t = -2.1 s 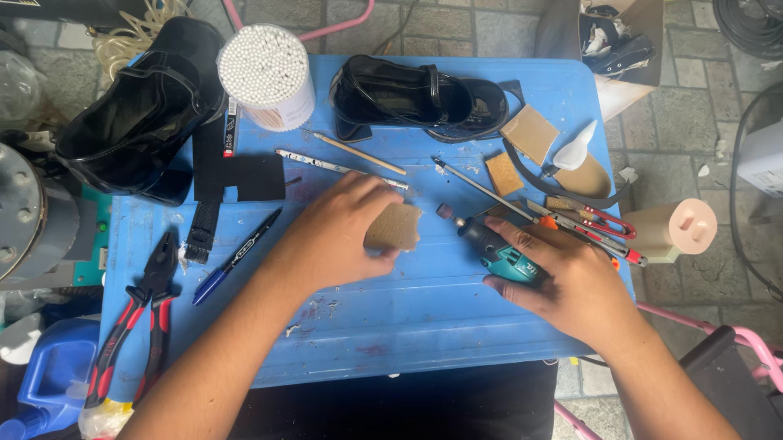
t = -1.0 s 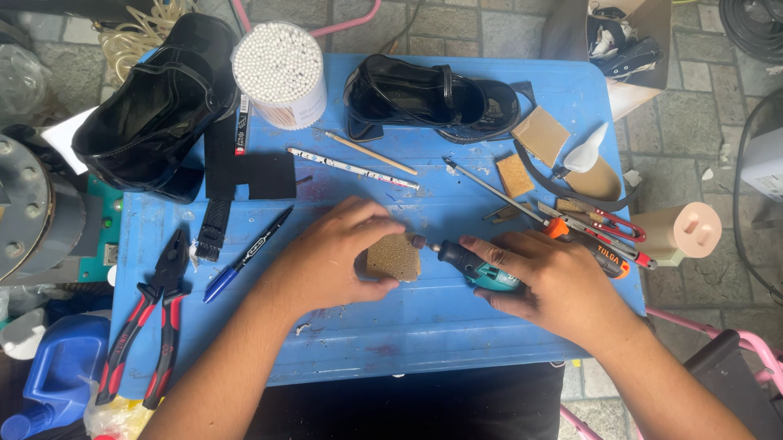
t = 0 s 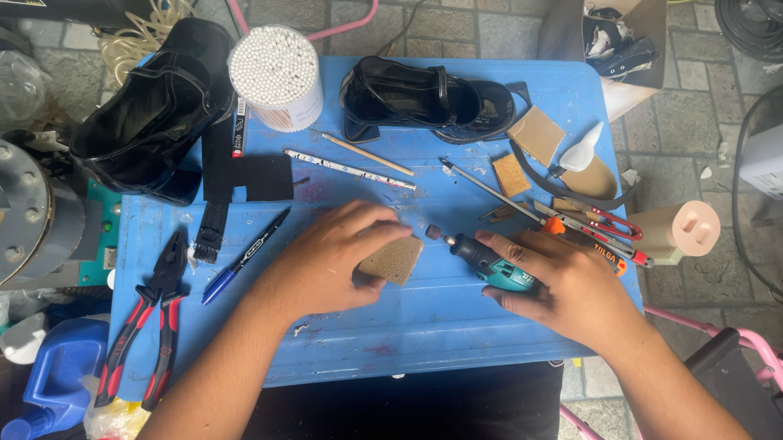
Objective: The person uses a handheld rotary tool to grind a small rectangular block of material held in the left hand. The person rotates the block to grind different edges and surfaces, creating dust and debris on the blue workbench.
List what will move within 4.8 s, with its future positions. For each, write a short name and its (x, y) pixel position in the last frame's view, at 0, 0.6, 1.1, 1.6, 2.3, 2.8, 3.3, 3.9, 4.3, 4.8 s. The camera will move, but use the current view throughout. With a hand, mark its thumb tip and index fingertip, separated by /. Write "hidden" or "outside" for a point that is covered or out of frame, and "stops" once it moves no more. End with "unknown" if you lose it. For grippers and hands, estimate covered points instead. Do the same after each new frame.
teal and black rotary tool: (498, 268) (483, 269) (480, 271) (474, 290) (479, 272) (475, 282) (479, 272) (478, 271) (475, 280) (468, 295)
right hand: (489, 300)/(478, 234) (479, 296)/(463, 237) (476, 299)/(461, 240) (477, 317)/(450, 260) (478, 298)/(458, 241) (476, 310)/(453, 253) (476, 302)/(459, 240) (474, 301)/(459, 240) (474, 305)/(454, 249) (474, 323)/(445, 265)

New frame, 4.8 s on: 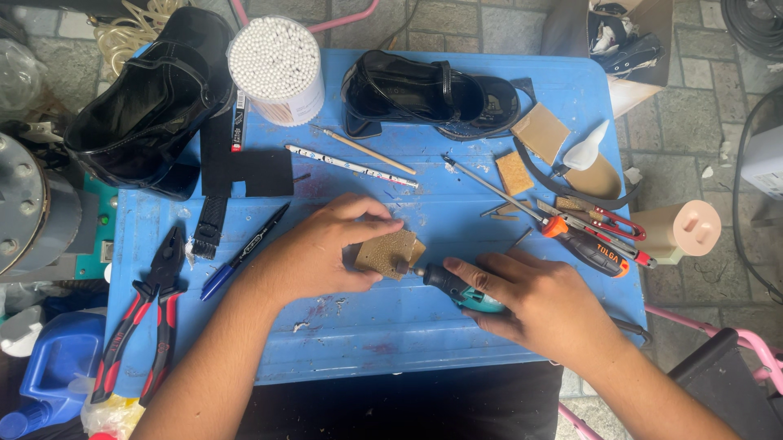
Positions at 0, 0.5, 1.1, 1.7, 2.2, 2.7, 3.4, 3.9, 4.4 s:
small tan rectangular block: (388, 253) (396, 227) (399, 232) (399, 231) (400, 230) (404, 226) stops
teal and black rotary tool: (471, 292) (493, 264) (488, 260) (487, 266) (481, 278) (494, 265) (488, 269) stops
left hand: (376, 284)/(403, 227) (394, 259)/(410, 198) (390, 262)/(415, 208) (392, 262)/(419, 207) (391, 261)/(418, 207) (397, 255)/(418, 198) stops
right hand: (477, 320)/(448, 261) (484, 298)/(470, 235) (480, 287)/(468, 229) (483, 291)/(467, 235) (481, 302)/(460, 246) (485, 293)/(474, 234) (484, 294)/(465, 237) stops

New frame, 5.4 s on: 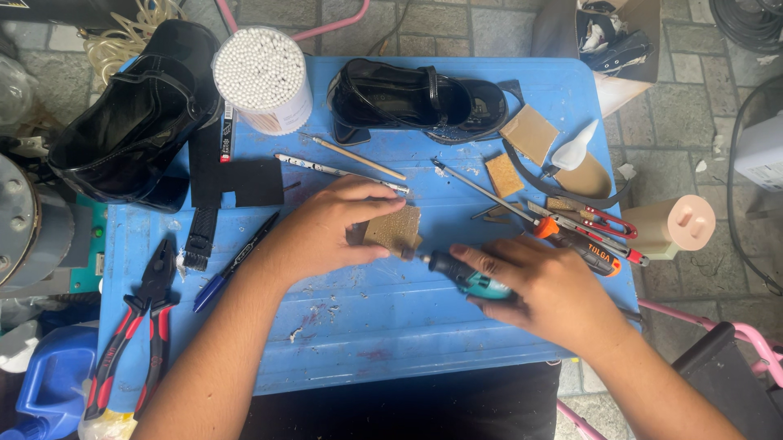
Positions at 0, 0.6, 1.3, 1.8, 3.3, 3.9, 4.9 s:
teal and black rotary tool: (477, 280) (480, 259) (476, 277) (482, 259) (480, 263) (482, 261) (482, 257)
left hand: (386, 257)/(406, 205) (381, 269)/(405, 188) (385, 267)/(390, 209) (385, 268)/(392, 211) (385, 263)/(373, 216) stops
right hand: (480, 306)/(455, 249) (471, 288)/(460, 229) (477, 306)/(453, 248) (472, 295)/(458, 226) (472, 294)/(459, 232) (473, 290)/(461, 229) (471, 287)/(460, 225)

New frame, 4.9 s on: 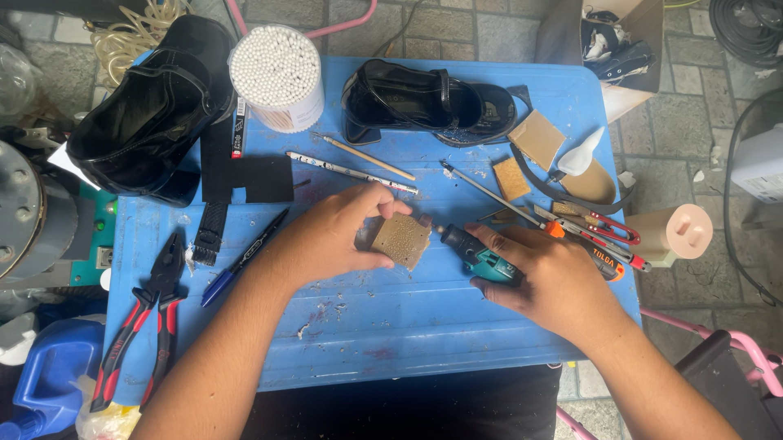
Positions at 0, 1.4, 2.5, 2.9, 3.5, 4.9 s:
teal and black rotary tool: (489, 260) (490, 265) (478, 287) (486, 274) (478, 290) (477, 294)
left hand: (390, 265)/(381, 217) (395, 258)/(401, 221) (394, 259)/(395, 229) stops
right hand: (478, 291)/(469, 228) (481, 292)/(472, 233) (477, 313)/(456, 256) (479, 299)/(467, 240) (478, 319)/(456, 260) (484, 322)/(455, 264)

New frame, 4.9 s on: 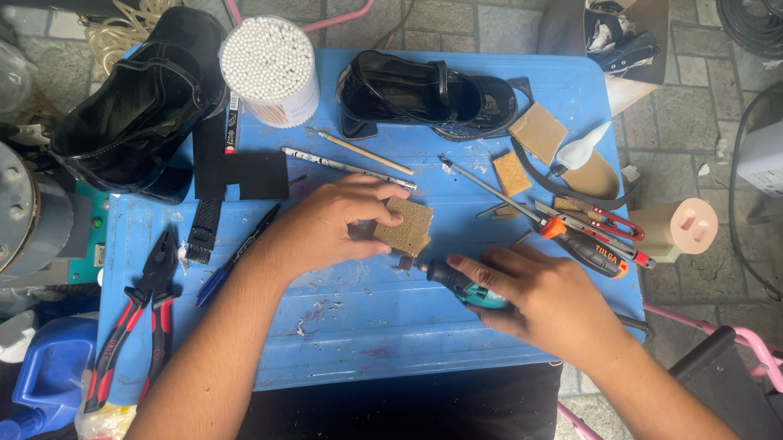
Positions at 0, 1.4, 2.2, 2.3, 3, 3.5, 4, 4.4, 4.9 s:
teal and black rotary tool: (475, 288) (485, 264) (484, 267) (484, 270) (478, 285) (485, 276) (483, 276) (482, 286) (482, 287)
left hand: (386, 253)/(393, 225) (392, 262)/(388, 212) (391, 262)/(381, 214) (393, 261)/(381, 213) (393, 263)/(392, 212) (395, 260)/(381, 211) (391, 264)/(392, 211) (389, 263)/(396, 210) (393, 263)/(405, 207)
right hand: (482, 317)/(452, 259) (478, 291)/(465, 232) (477, 292)/(467, 234) (478, 297)/(464, 237) (479, 309)/(456, 254) (482, 304)/(466, 243) (481, 306)/(463, 247) (483, 312)/(459, 254) (483, 311)/(458, 254)

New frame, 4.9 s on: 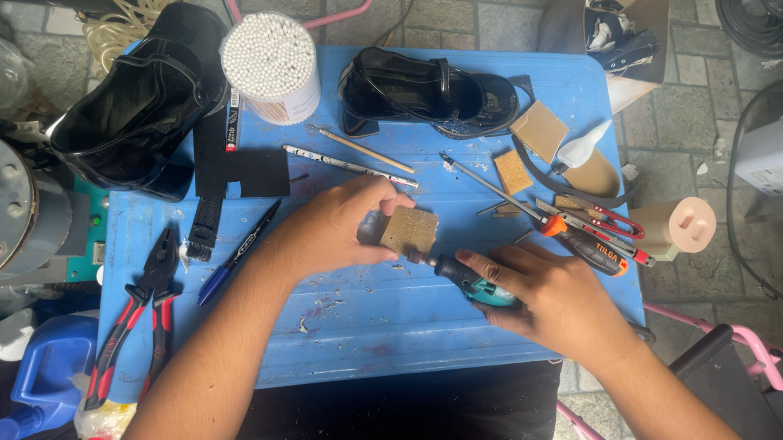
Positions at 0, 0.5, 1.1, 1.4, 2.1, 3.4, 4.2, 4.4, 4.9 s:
small tan rectangular block: (409, 233) (409, 233) (411, 250) stops
teal and black rotary tool: (483, 286) (489, 287) (496, 272) (495, 269) (485, 285) (489, 280) (490, 271) (490, 271) (484, 282)
left hand: (394, 262)/(407, 206) (393, 261)/(402, 208) (393, 276)/(409, 217) (394, 278)/(407, 219) (397, 275)/(391, 222) (394, 275)/(397, 221) (395, 282)/(408, 218) stops
right hand: (484, 310)/(460, 253) (490, 313)/(468, 254) (487, 302)/(472, 235) (485, 298)/(474, 235) (482, 314)/(463, 253) (484, 309)/(469, 249) (483, 300)/(472, 239) (482, 302)/(469, 241) (478, 311)/(461, 252)

